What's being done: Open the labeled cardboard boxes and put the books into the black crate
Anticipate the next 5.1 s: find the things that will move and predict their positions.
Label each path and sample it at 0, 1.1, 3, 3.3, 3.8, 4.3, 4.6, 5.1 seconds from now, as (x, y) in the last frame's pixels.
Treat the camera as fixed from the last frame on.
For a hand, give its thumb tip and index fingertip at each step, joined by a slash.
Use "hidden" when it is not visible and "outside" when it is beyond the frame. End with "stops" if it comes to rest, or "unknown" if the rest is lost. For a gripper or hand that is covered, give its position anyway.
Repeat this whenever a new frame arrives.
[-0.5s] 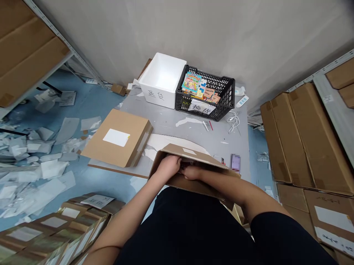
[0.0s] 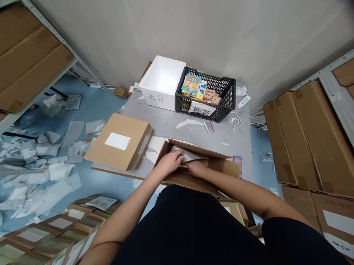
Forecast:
open cardboard box: (195, 166) (194, 155) stops
magenta book: (185, 166) (206, 155) (209, 168) (212, 170) (216, 172) (213, 177) (208, 178) (208, 169)
white foam packing sheet: (188, 155) hidden (182, 151) stops
left hand: (183, 157)/(185, 151) (208, 170)/(206, 158) (204, 158)/(216, 160) (200, 156)/(199, 146) (200, 154)/(196, 140) (208, 157)/(207, 143) (208, 158)/(215, 154) (196, 163)/(197, 153)

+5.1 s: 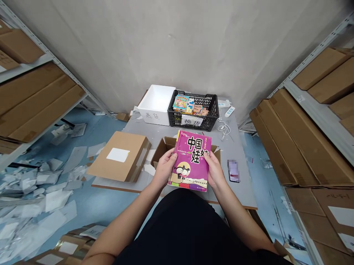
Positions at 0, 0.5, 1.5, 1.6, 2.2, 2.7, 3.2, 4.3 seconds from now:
open cardboard box: (186, 158) (186, 158) (186, 158) (186, 158) (186, 158) (186, 158) (186, 158) (195, 193)
magenta book: (191, 160) (185, 160) (184, 121) (184, 116) (181, 102) stops
white foam packing sheet: (175, 157) (175, 157) (175, 157) (175, 157) (175, 157) (175, 157) (175, 157) (203, 186)
left hand: (178, 154)/(180, 149) (171, 157)/(173, 148) (177, 115)/(177, 113) (178, 112)/(179, 109) (176, 97)/(175, 95) (168, 112)/(168, 112) (160, 147)/(159, 145) (186, 180)/(185, 170)
right hand: (205, 153)/(203, 150) (192, 164)/(191, 157) (191, 118)/(191, 115) (191, 114)/(190, 112) (185, 101)/(184, 98) (191, 106)/(190, 104) (223, 150)/(227, 146) (243, 262)/(243, 247)

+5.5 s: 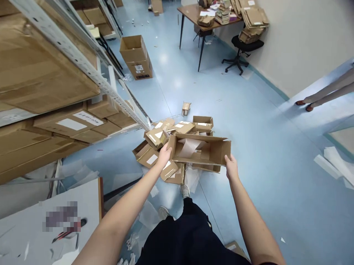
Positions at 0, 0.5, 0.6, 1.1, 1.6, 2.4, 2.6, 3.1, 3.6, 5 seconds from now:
open cardboard box: (199, 150) (200, 132) (203, 129) (203, 129) (203, 129) (203, 129) (203, 129) hidden hidden hidden
white foam packing sheet: (190, 147) (196, 126) (196, 128) hidden hidden hidden hidden hidden hidden hidden
left hand: (172, 148)/(172, 141) (179, 125)/(176, 120) (176, 132)/(174, 128) (171, 154)/(169, 151) (144, 182)/(143, 176) outside outside outside outside outside

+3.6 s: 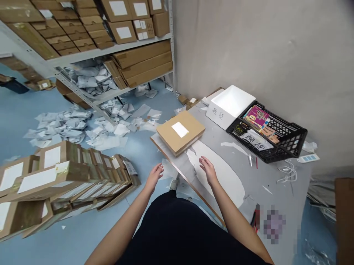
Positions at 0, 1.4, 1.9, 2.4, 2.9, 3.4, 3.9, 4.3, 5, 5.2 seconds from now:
taped cardboard box with white labels: (180, 132) (219, 157) (225, 173) (232, 172) (239, 166) (240, 168) (228, 170) (236, 167) (235, 167) (238, 164)
left hand: (162, 166)/(162, 164) (200, 149)/(201, 144) (209, 150)/(207, 149) (223, 142)/(223, 145) (217, 146)/(215, 144) (227, 140)/(227, 140) (212, 148)/(209, 146) (217, 140)/(219, 142) (226, 137)/(226, 142) (221, 141)/(222, 142)
right hand: (203, 161)/(201, 157) (231, 179)/(235, 179) (251, 195)/(250, 193) (270, 191)/(263, 184) (272, 193)/(269, 189) (284, 189)/(274, 182) (259, 188)/(257, 185) (278, 190)/(268, 182) unknown

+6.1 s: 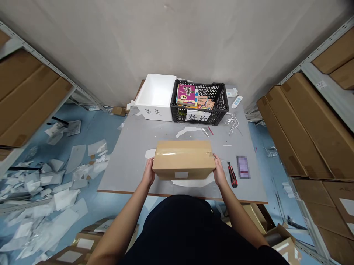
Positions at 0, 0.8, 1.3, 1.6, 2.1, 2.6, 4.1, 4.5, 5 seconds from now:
taped cardboard box with white labels: (184, 159) (198, 165) (179, 163) (184, 162) (203, 162) (182, 162) (184, 162) (193, 160) (206, 161)
left hand: (151, 159)/(157, 158) (169, 166)/(168, 162) (155, 164)/(152, 154) (157, 163)/(157, 154) (174, 165)/(173, 161) (155, 167)/(152, 160) (156, 163)/(154, 155) (159, 162)/(159, 154) (180, 173)/(177, 164)
right hand: (218, 159)/(215, 154) (222, 168)/(224, 158) (208, 164)/(206, 153) (196, 173)/(195, 161) (233, 165)/(233, 157) (214, 164)/(210, 158) (213, 165)/(211, 156) (209, 167)/(209, 158) (239, 163)/(239, 159)

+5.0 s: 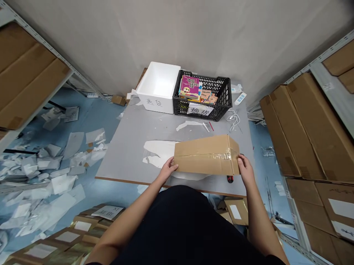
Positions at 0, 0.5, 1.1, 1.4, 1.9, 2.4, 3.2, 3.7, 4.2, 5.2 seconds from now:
taped cardboard box with white labels: (205, 155) (191, 156) (192, 156) (192, 156) (191, 157) (189, 157) stops
red and black utility knife: (230, 177) (230, 177) (236, 168) (239, 170) (225, 157) (156, 160) (148, 156) (152, 157) (154, 158) (163, 160)
left hand: (179, 165)/(176, 157) (165, 159)/(161, 152) (172, 165)/(172, 161) (177, 168)/(180, 163) (178, 171)/(179, 162) stops
right hand: (238, 160)/(238, 155) (219, 163)/(215, 160) (229, 175)/(232, 171) (228, 174)/(229, 174) (220, 161)/(219, 153) (184, 156)/(175, 150) (184, 152)/(172, 149) (187, 152)/(173, 150) (189, 153)/(174, 151) (197, 154)/(181, 152)

